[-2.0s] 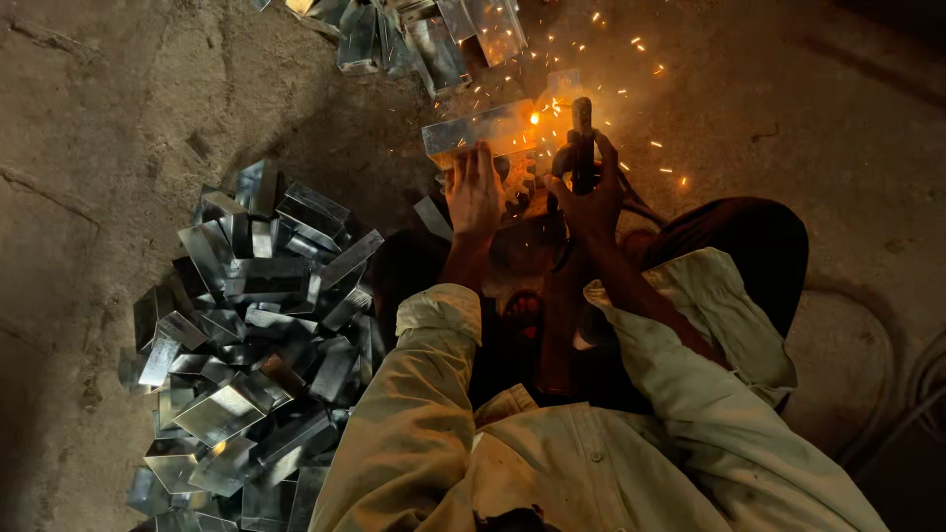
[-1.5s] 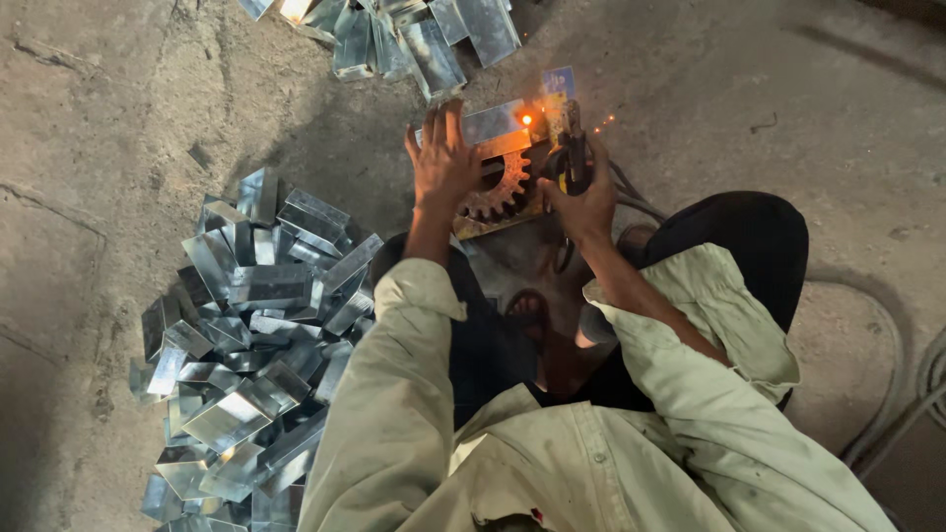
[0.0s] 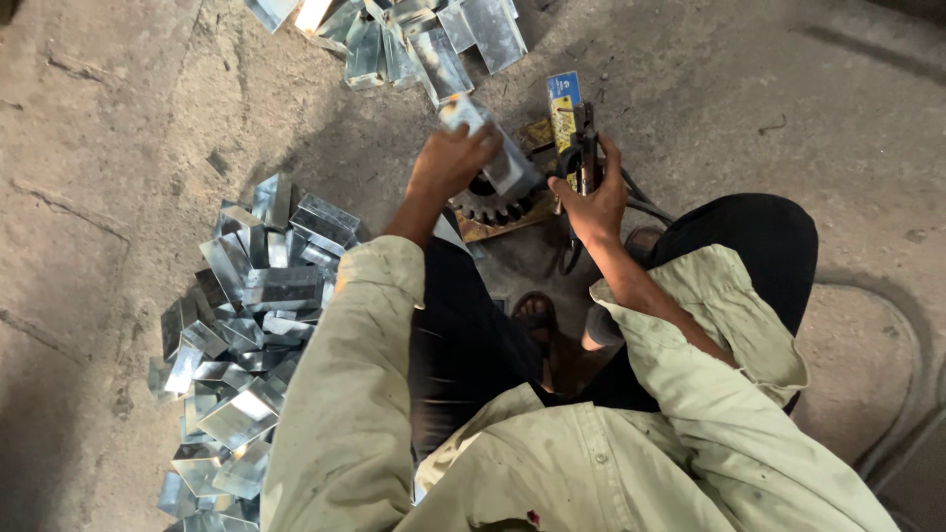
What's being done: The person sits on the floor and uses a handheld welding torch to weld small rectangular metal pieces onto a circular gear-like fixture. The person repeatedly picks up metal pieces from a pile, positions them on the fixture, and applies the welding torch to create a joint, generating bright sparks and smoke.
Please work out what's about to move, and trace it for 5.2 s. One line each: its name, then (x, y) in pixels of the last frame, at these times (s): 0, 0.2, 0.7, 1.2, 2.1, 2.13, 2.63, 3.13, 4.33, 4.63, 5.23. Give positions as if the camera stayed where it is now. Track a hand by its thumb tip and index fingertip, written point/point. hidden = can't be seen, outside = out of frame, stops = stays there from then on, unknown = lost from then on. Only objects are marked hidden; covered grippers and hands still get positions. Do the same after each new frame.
black handheld welding torch: (585, 157) (583, 157) (572, 169) (567, 168) (565, 167) (565, 168) (566, 170) (567, 171) (596, 157) (593, 169) (582, 173)
left hand: (474, 158)/(496, 137) (476, 152)/(476, 135) (479, 156)/(477, 127) (481, 163)/(481, 120) (463, 182)/(442, 159) (463, 183)/(442, 159) (463, 184)/(444, 159) (460, 184)/(437, 159) (372, 102)/(327, 60) (402, 282)/(365, 267) (428, 326)/(409, 319)
right hand: (554, 183)/(600, 137) (553, 185)/(600, 137) (549, 194)/(582, 148) (543, 197)/(577, 147) (542, 197)/(579, 147) (542, 197)/(579, 148) (543, 196)/(578, 147) (545, 197)/(578, 148) (563, 177)/(609, 136) (565, 191)/(609, 143) (561, 197)/(600, 151)

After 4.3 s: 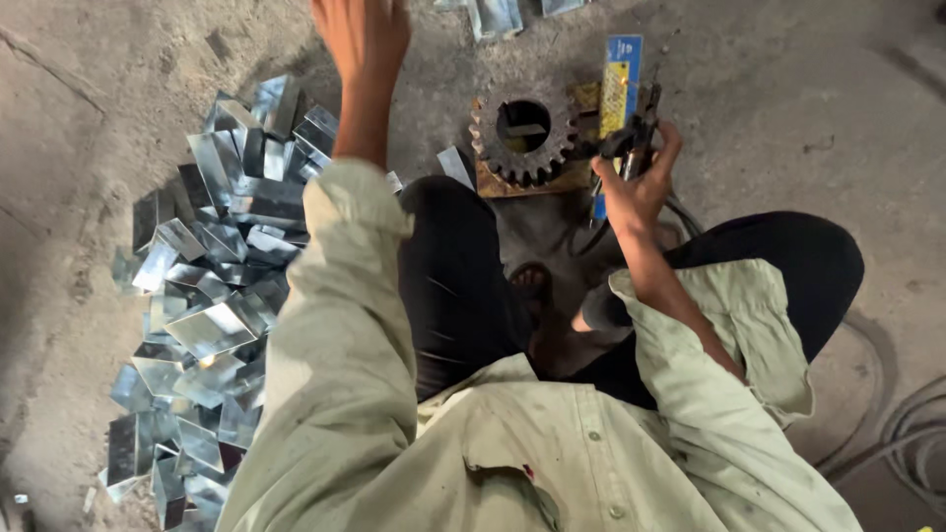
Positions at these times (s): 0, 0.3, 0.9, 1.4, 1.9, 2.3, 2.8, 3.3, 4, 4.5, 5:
black handheld welding torch: (636, 145) (628, 157) (615, 159) (618, 147) (615, 148) (612, 151) (597, 153) (602, 144) (598, 144) (601, 147) (611, 146)
rectangular shiny metal piece: hidden hidden (369, 317) (262, 196) (387, 62) (508, 130) (524, 123) (513, 126) stops
left hand: (403, 40)/outside (401, 240)/(364, 219) (421, 289)/(401, 278) (308, 231)/(238, 222) (401, 107)/(393, 95) (475, 119)/(478, 113) (484, 106)/(485, 99) (410, 113)/(416, 108) (403, 118)/(411, 115) (405, 117)/(412, 113) (408, 117)/(403, 107)
right hand: (596, 160)/(655, 124) (593, 175)/(652, 132) (587, 180)/(640, 138) (585, 170)/(641, 128) (579, 170)/(637, 128) (577, 173)/(632, 130) (568, 180)/(612, 129) (577, 170)/(622, 131) (567, 174)/(613, 124) (568, 180)/(608, 135) (575, 171)/(623, 132)

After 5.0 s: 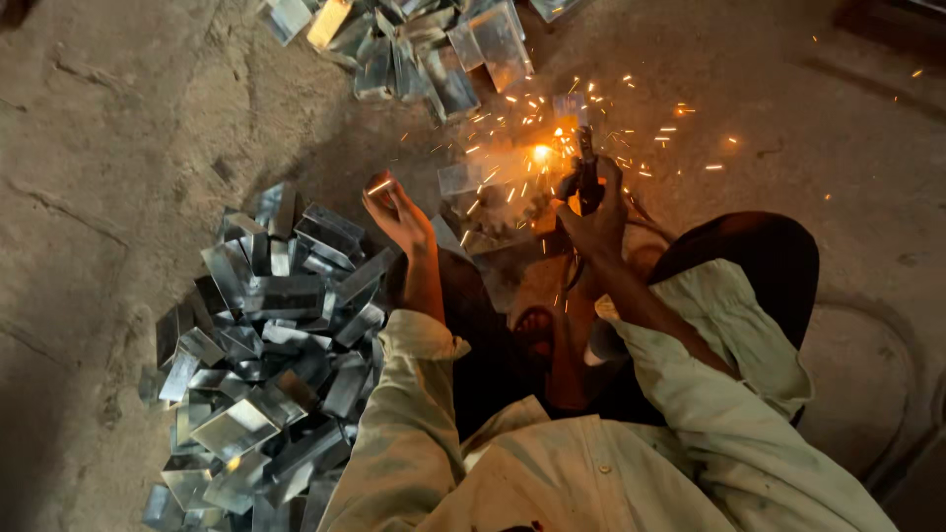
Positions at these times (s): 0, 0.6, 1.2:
rectangular shiny metal piece: (491, 174) (492, 121) (476, 147)
left hand: (395, 176)/(390, 169) (488, 156)/(467, 132) (479, 152)/(472, 152)

